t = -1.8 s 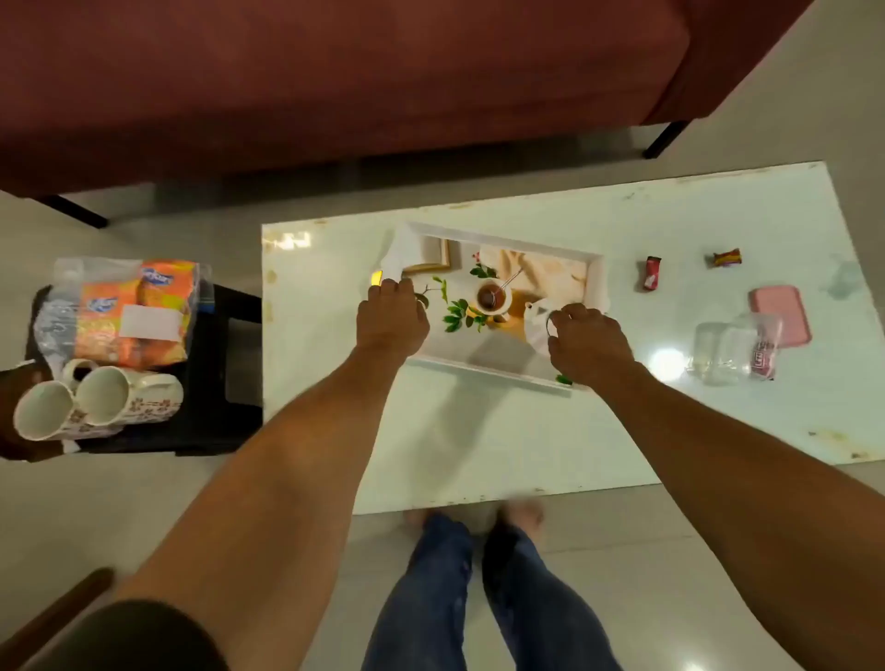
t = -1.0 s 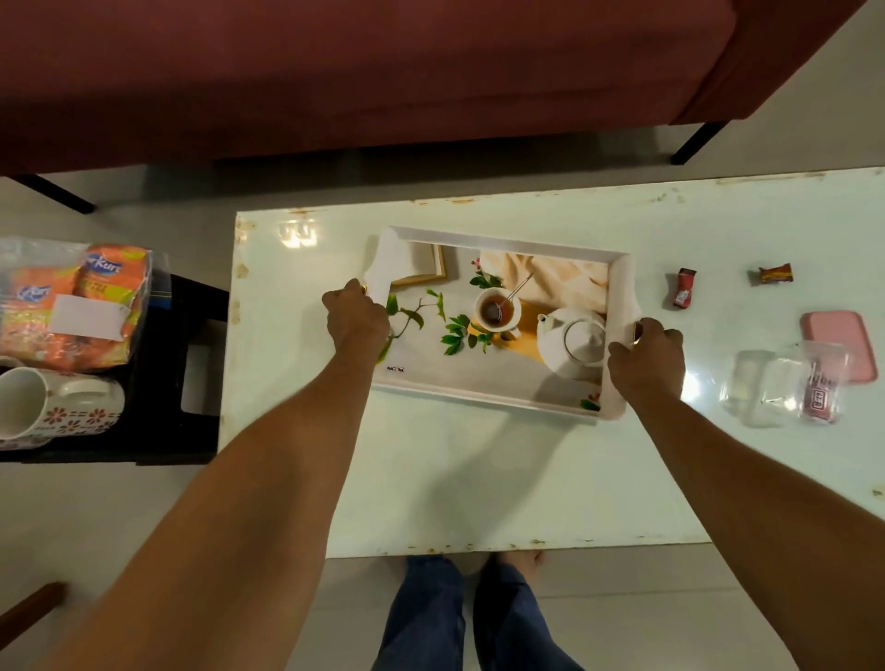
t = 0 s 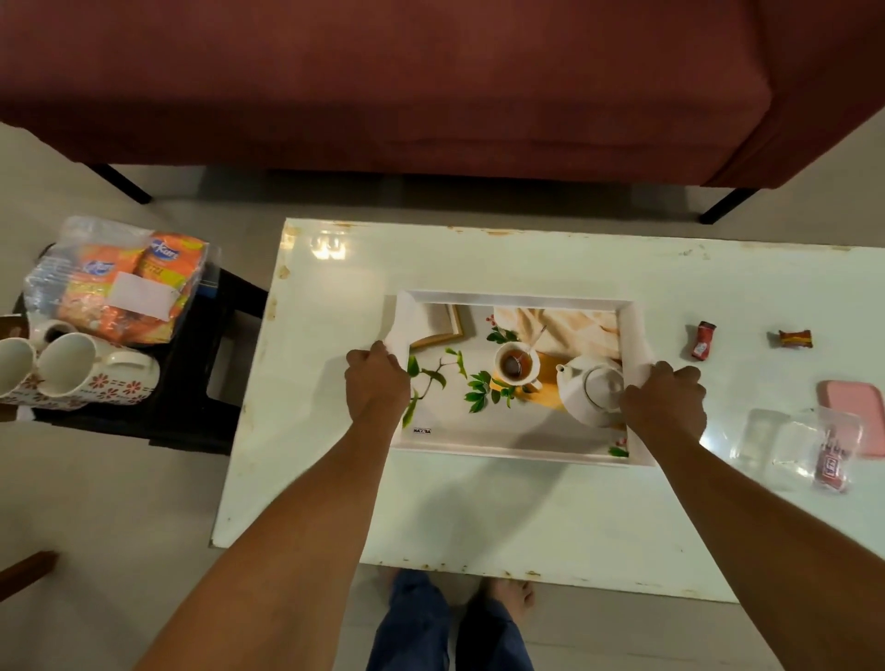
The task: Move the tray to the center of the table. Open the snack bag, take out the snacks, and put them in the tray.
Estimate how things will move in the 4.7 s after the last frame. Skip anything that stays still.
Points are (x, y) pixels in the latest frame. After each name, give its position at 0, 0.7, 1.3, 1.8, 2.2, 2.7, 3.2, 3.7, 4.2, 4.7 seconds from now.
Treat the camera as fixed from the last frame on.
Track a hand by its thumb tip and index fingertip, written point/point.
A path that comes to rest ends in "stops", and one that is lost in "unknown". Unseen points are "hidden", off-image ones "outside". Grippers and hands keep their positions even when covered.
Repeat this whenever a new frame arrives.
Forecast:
white tray with tea print: (517, 376) (533, 321) stops
clear zip bag with blue seal: (118, 284) (118, 284) (79, 274) (109, 274) (106, 274) outside hidden hidden hidden hidden
left hand: (385, 356)/(377, 349) outside (36, 275)/(36, 254) (89, 310)/(86, 281) (97, 317)/(84, 278) outside unknown
right hand: (628, 388)/(660, 380) (113, 201)/(139, 169) (103, 283)/(165, 253) (111, 286)/(205, 262) (114, 289)/(160, 278) outside/(26, 92) unknown

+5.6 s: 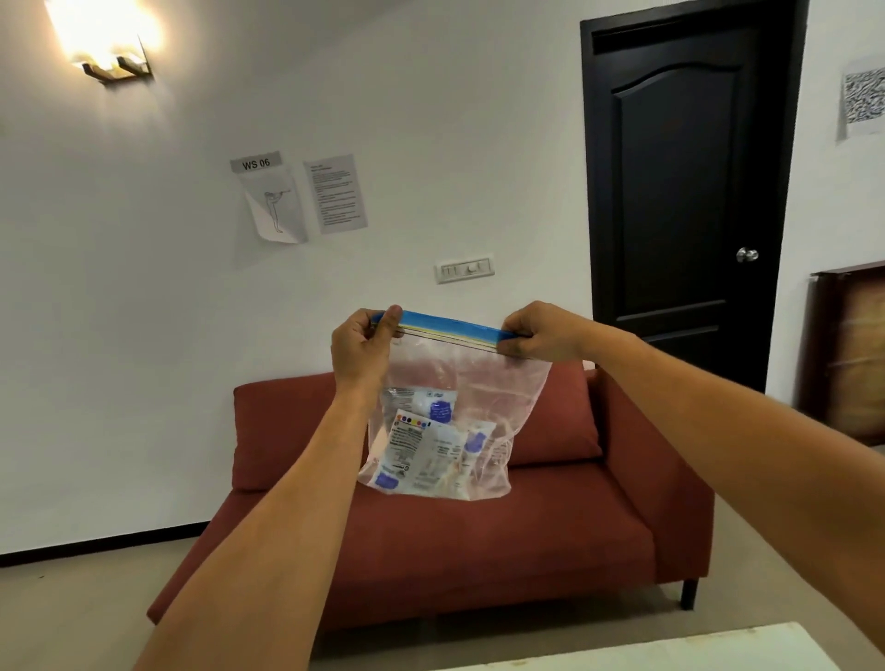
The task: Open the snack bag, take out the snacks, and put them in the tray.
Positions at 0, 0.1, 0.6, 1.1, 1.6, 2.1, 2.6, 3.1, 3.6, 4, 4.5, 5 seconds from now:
clear zip bag with blue seal: (449, 411) (447, 417) (534, 446) (497, 468) (509, 472) (503, 467) (505, 488) (507, 520) (454, 560) (400, 630) outside outside
orange Kurkure snack packet: hidden hidden hidden hidden hidden hidden (522, 503) (516, 559) (461, 517) (514, 539) outside outside
left hand: (396, 306)/(395, 319) (385, 308)/(385, 320) (503, 357)/(500, 369) (505, 359)/(494, 380) (508, 371)/(491, 381) (476, 383)/(472, 386) (456, 403)/(460, 402) (447, 432)/(458, 427) (398, 481)/(401, 481) (354, 556)/(354, 563) (371, 657)/(366, 670) outside
right hand: (499, 348)/(502, 355) (526, 353)/(523, 355) (519, 349)/(512, 350) (495, 350)/(522, 359) (496, 366)/(494, 371) (521, 375)/(518, 365) (528, 437)/(529, 438) (518, 494)/(511, 483) (448, 497)/(453, 491) (524, 520)/(524, 509) outside outside

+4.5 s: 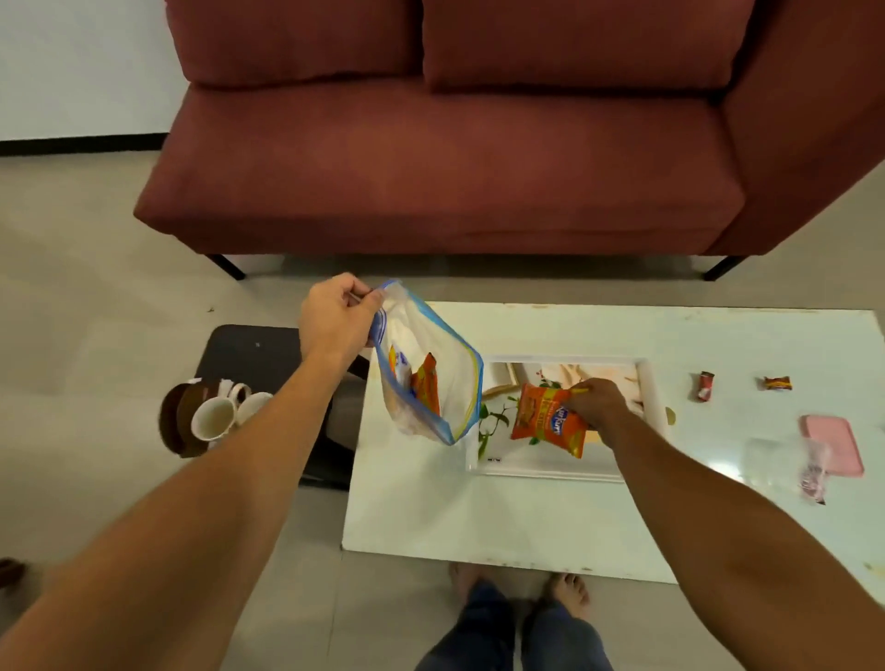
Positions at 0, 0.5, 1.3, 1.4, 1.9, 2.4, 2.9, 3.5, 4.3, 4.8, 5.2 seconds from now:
clear zip bag with blue seal: (426, 367) (481, 409) (486, 426) (474, 419) (442, 383) (453, 395) (476, 376) (455, 388) (441, 384) (469, 392) (532, 313)
orange Kurkure snack packet: (550, 418) (556, 428) (562, 438) stops
orange Kurkure snack packet: hidden hidden (460, 388) (447, 385) (551, 336) (538, 401) (543, 411) stops
orange Kurkure snack packet: hidden hidden hidden hidden (435, 396) (449, 405) (459, 392) (489, 371) (522, 347) (519, 390) (525, 437)
left hand: (380, 291)/(373, 305) (450, 335)/(445, 349) (451, 341)/(445, 356) (432, 336)/(426, 348) (385, 327)/(379, 337) (403, 338)/(394, 346) (430, 332)/(421, 346) (411, 329)/(404, 342) (380, 348)/(376, 359) (406, 336)/(400, 351) (418, 233)/(424, 253)
right hand: (564, 403)/(571, 396) (583, 406)/(602, 391) (451, 388)/(461, 395) (440, 387)/(452, 389) (546, 333)/(560, 319) (534, 406)/(546, 401) (462, 401)/(457, 398) (440, 389)/(451, 383) (525, 349)/(523, 357) (554, 381)/(559, 376) (557, 404)/(611, 345)

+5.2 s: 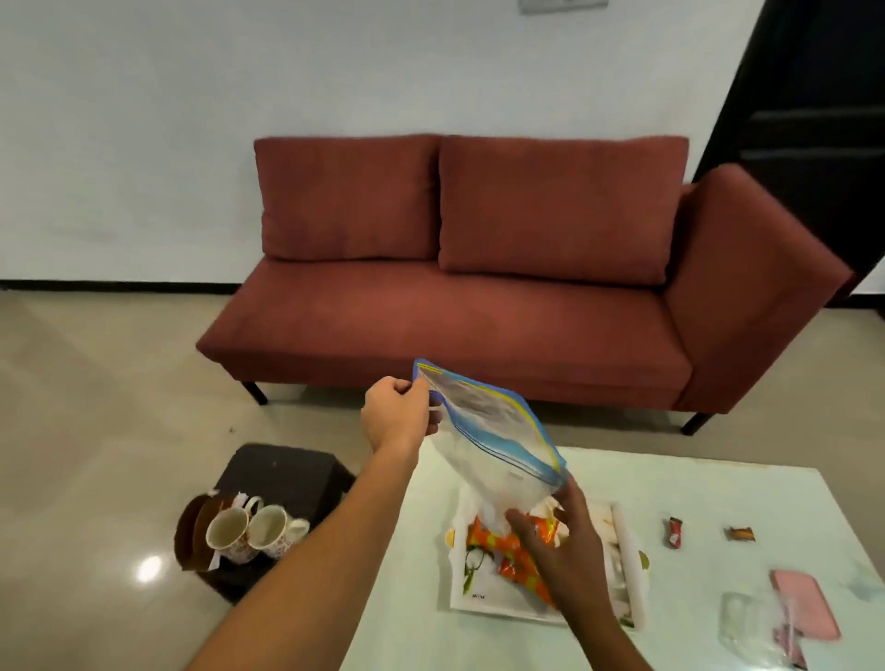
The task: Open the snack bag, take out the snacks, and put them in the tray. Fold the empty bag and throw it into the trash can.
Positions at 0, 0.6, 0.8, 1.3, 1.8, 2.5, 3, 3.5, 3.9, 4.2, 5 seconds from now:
clear zip bag with blue seal: (492, 440) (602, 194) (596, 177) (646, 132) (770, 93) (759, 115) (702, 119) (706, 166) (708, 225) (725, 195) (701, 142)
left hand: (420, 382)/(423, 395) (436, 206)/(391, 194) (491, 203)/(487, 205) (502, 97)/(515, 86) (502, 20)/outside (603, 128)/outside (721, 86)/(703, 33) (671, 148)/(669, 124) (590, 184)/(658, 164) (589, 142)/(685, 114) (665, 145)/(653, 120)
right hand: (509, 510)/(549, 468) (750, 104)/(727, 96) (789, 21)/(742, 39) (862, 86)/(862, 62) outside outside (853, 49)/outside (780, 151)/(767, 124) (759, 172)/(774, 158) (857, 62)/(785, 57) (786, 100)/(789, 69)

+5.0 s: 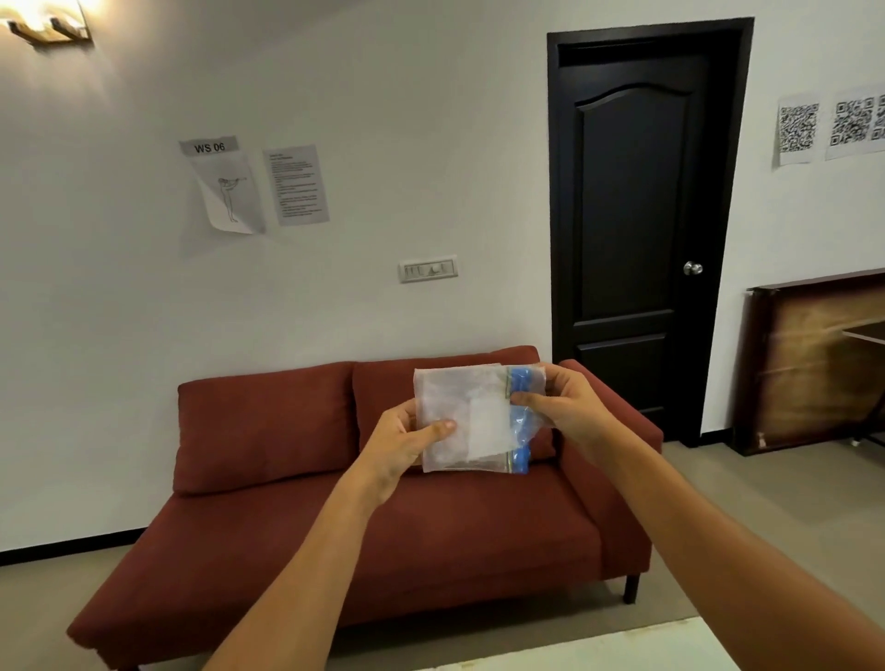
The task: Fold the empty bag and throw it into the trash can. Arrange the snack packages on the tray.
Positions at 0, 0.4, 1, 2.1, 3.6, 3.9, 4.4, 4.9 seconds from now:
clear zip bag with blue seal: (478, 418) (495, 430) (542, 452) outside outside outside hidden hidden
left hand: (458, 425)/(454, 406) (470, 407)/(467, 378) (496, 436)/(517, 423) outside outside (733, 614)/(718, 601) outside outside
right hand: (509, 396)/(506, 381) (495, 423)/(487, 407) (568, 427)/(551, 422) outside outside (777, 621)/(761, 615) (584, 666)/(574, 663) outside

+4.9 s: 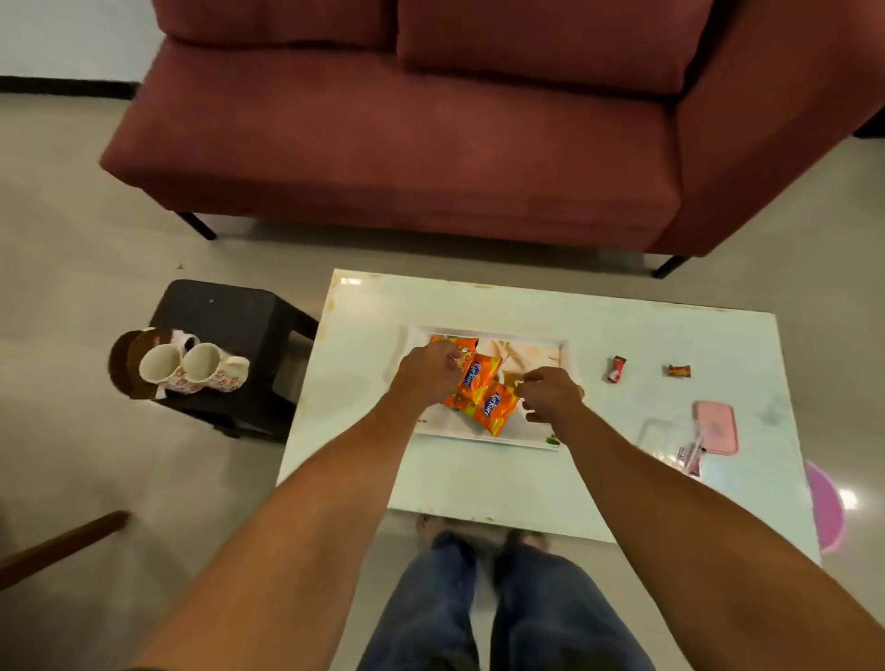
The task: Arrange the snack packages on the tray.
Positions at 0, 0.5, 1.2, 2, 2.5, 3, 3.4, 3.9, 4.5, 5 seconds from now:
orange Kurkure snack packet: (488, 407) (488, 407) (488, 407) (488, 407) (498, 406) (561, 412) (562, 407) (558, 414) stops
orange Kurkure snack packet: (473, 378) (481, 368) (559, 365) (563, 363) stops
orange Kurkure snack packet: (451, 350) (451, 350) (451, 350) (451, 350) (451, 350) (451, 350) (451, 350) (456, 355) (543, 387) (547, 388)
left hand: (453, 364)/(458, 356) (463, 365)/(470, 360) (533, 363)/(530, 348) (531, 369)/(528, 352) (483, 391)/(481, 379) (546, 406)/(542, 396) (528, 395)/(530, 389) (437, 359)/(434, 360) (530, 387)/(527, 376) (541, 397)/(531, 377)
right hand: (516, 392)/(521, 385) (471, 371)/(485, 375) (577, 363)/(584, 356) (582, 365)/(611, 357) (495, 405)/(498, 409) (575, 410)/(576, 409) (589, 394)/(606, 388) (473, 355)/(481, 353) (557, 387)/(557, 380) (568, 385)/(582, 383)

